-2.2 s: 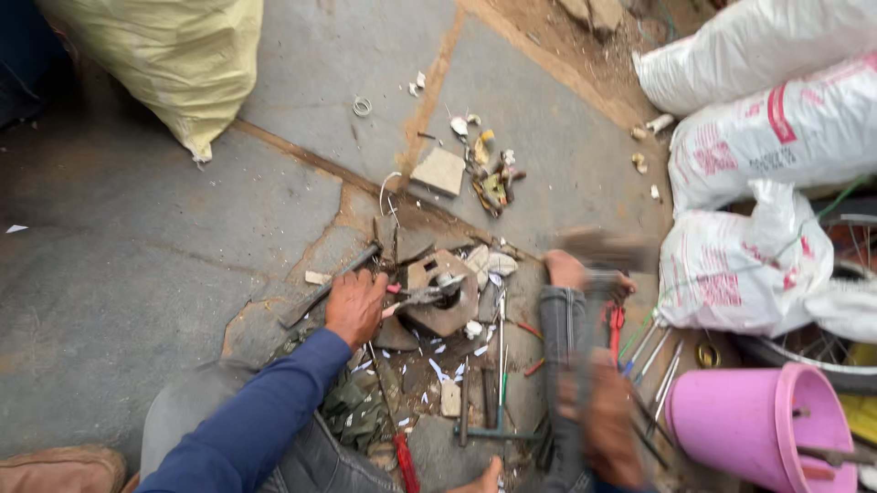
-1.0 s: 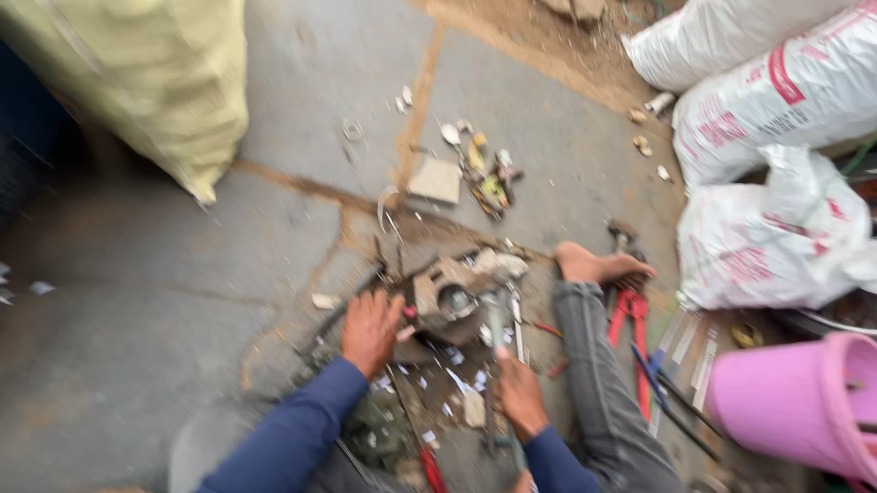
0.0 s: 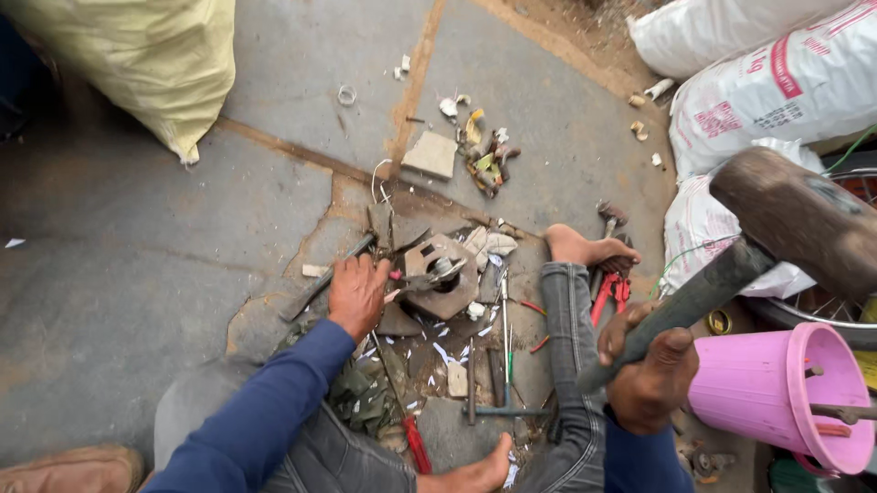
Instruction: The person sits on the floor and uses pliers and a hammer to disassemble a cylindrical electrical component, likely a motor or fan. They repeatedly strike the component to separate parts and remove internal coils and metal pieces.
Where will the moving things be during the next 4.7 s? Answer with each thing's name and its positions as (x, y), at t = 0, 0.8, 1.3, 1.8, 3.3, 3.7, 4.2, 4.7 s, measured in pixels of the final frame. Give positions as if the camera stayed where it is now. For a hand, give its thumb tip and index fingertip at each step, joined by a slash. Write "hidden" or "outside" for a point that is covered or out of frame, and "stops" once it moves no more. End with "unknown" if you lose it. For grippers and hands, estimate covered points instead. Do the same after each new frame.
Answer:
small sledgehammer with metal handle: (719, 281) (494, 281) (787, 353) (710, 299) (473, 380) (436, 392) (430, 394) (424, 390)
pliers with pink and red handles: (410, 283) (409, 280) (411, 281) (405, 280) (413, 263) (423, 288) (421, 302) (426, 310)
round silver metal component: (444, 270) (445, 268) (445, 267) (445, 268) (478, 252) (502, 300) (503, 330) (500, 339)
copper wire coil ring: hidden hidden hidden hidden hidden (505, 299) (505, 327) (507, 336)
left hand: (381, 290)/(380, 271) (388, 294)/(381, 273) (386, 294)/(379, 272) (381, 289)/(380, 269) (387, 269)/(387, 252) (400, 270)/(403, 262) (398, 274)/(401, 273) (397, 287)/(419, 276)
right hand: (654, 338)/(617, 326) (518, 321)/(510, 327) (725, 367)/(678, 340) (673, 352)/(638, 336) (468, 404)/(452, 419) (433, 416)/(427, 422) (419, 432)/(434, 432) (511, 338)/(513, 311)

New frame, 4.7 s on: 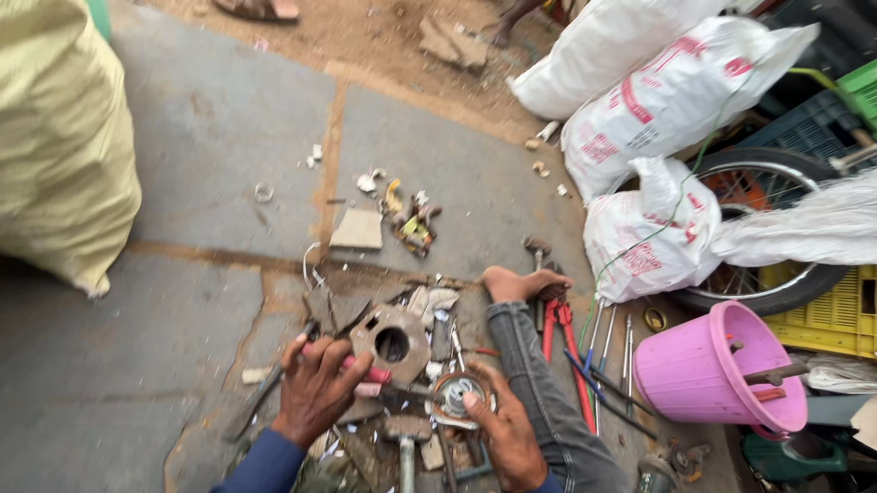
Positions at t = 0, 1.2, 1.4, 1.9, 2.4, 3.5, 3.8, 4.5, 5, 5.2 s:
pliers with pink and red handles: (382, 388) (360, 374) (376, 387) (350, 359) (342, 352) (331, 348) (337, 351) (346, 355) (352, 360) (339, 347)
round silver metal component: (460, 397) (462, 385) (451, 379) (395, 377) (384, 372) (373, 362) (383, 370) (381, 373) (385, 386) (374, 373)
copper wire coil ring: (462, 394) (464, 380) (453, 375) (404, 376) (389, 380) (373, 272) stops
thin dark ring: hidden hidden hidden hidden hidden hidden hidden (385, 357) (389, 377) (423, 359)
left hand: (349, 372)/(368, 355) (342, 400)/(360, 350) (356, 433)/(381, 375) (369, 389)/(374, 364) (361, 378)/(353, 347) (355, 370)/(342, 348) (363, 374)/(351, 350) (365, 390)/(377, 362) (368, 398)/(377, 369) (357, 380)/(367, 360)
right hand: (468, 395)/(466, 366) (461, 401)/(478, 354) (449, 397)/(463, 351) (426, 379)/(420, 383) (408, 390)/(409, 384) (405, 361)/(406, 346) (405, 375)/(407, 356) (412, 368)/(397, 356) (399, 380)/(398, 372) (431, 354)/(432, 353)

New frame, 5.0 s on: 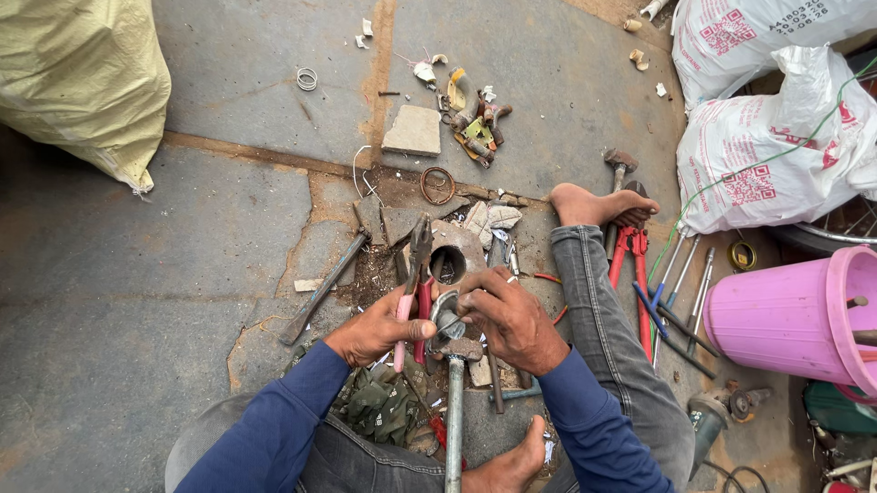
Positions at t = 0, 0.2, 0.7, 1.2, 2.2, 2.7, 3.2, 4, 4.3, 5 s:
pliers with pink and red handles: (415, 285) (401, 270) (395, 256) (386, 231) (392, 252) (391, 253) (400, 261) (423, 279) (417, 272) (456, 345)
round silver metal component: (449, 315) (439, 301) (430, 282) (424, 257) (443, 283) (442, 283) (447, 291) (459, 286) (451, 265) (459, 291)
copper wire coil ring: (437, 185) (437, 185) (437, 185) (438, 172) (475, 146) stops
thin dark ring: (459, 312) (498, 295) (439, 181) (471, 134) (470, 151) stops
left hand: (432, 328)/(441, 295) (422, 310)/(431, 286) (419, 287)/(435, 259) (411, 261)/(421, 242) (414, 278)/(424, 263) (424, 296)/(420, 263) (431, 303)/(417, 269) (431, 322)/(443, 293) (432, 309)/(440, 281) (429, 309)/(434, 298)
right hand: (469, 316)/(470, 308) (507, 290)/(509, 288) (482, 197)/(484, 192) (447, 166)/(454, 173) (470, 269)/(459, 265) (469, 268)/(460, 265) (471, 267)/(458, 271) (483, 273)/(471, 274) (473, 298)/(471, 301) (434, 385)/(420, 371)

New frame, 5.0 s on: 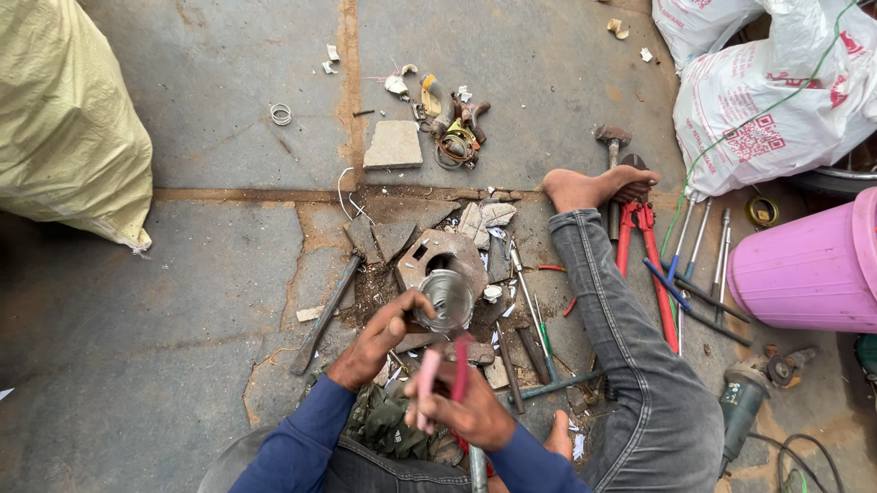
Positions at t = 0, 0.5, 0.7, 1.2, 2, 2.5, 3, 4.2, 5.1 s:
pliers with pink and red handles: (447, 356) (477, 403) (483, 378) (467, 351) (452, 355) (466, 366) (481, 379) (473, 374) (507, 434)
round silver metal component: (444, 300) (415, 303) (410, 307) (411, 311) (396, 315) (408, 330) (415, 343) (410, 351) (426, 394)
left hand: (414, 324)/(422, 310) (426, 319)/(395, 284) (423, 320)/(407, 276) (428, 335)/(418, 280) (401, 293)/(396, 298) (413, 297)/(402, 317) (423, 310)/(410, 335) (423, 324)/(416, 327) (447, 363)/(430, 383)
right hand: (427, 400)/(415, 386) (467, 433)/(459, 400) (471, 418)/(468, 374) (478, 389)/(471, 338) (472, 382)/(483, 363) (476, 393)/(495, 373) (490, 405)/(502, 384) (484, 399)/(492, 370) (519, 467)/(519, 436)

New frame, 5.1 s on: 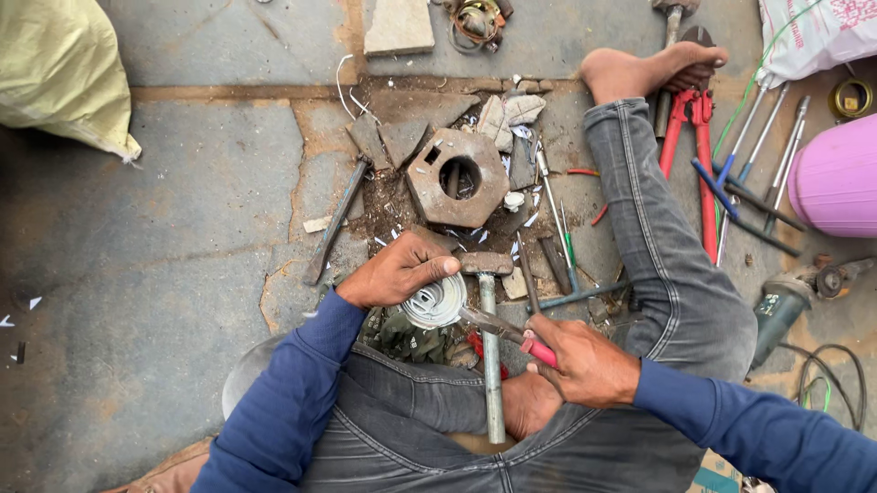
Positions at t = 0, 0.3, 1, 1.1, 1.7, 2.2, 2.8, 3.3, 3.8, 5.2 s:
pliers with pink and red handles: (518, 337) (509, 305) (475, 307) (473, 307) (475, 304) (472, 303) (484, 319) (471, 301) (471, 296) (486, 310)
round silver metal component: (433, 297) (432, 276) (422, 254) (422, 255) (421, 257) (419, 256) (429, 269) (411, 254) (405, 252) (404, 267)
left hand: (455, 266)/(438, 287) (448, 240)/(443, 254) (425, 214)/(421, 227) (425, 215)/(421, 231) (422, 217)/(412, 239) (426, 222)/(415, 237) (446, 234)/(435, 251) (412, 212)/(416, 227) (407, 210)/(407, 228) (410, 220)/(415, 254)
right hand: (529, 368)/(530, 339) (516, 336)/(517, 311) (475, 337)/(479, 308) (473, 338)/(477, 309) (474, 337)/(477, 304) (475, 338)/(482, 314) (493, 351)/(491, 324) (479, 339)/(478, 304) (479, 331)/(481, 303) (487, 337)/(493, 317)

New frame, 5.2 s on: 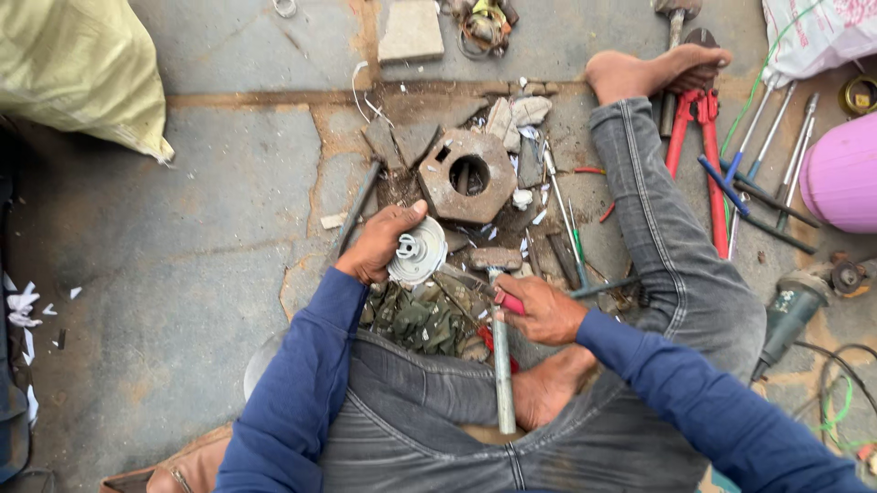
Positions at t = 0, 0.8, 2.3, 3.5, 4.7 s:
pliers with pink and red handles: (493, 292) (481, 285) (471, 287) (475, 298) (481, 293)
left hand: (421, 206)/(425, 239) (411, 191)/(418, 222) (404, 190)/(408, 218) (415, 197)/(417, 221) (415, 195)/(430, 223)
right hand: (495, 317)/(500, 299) (483, 315)/(485, 293) (467, 317)/(475, 296) (468, 329)/(476, 310) (479, 316)/(489, 300)

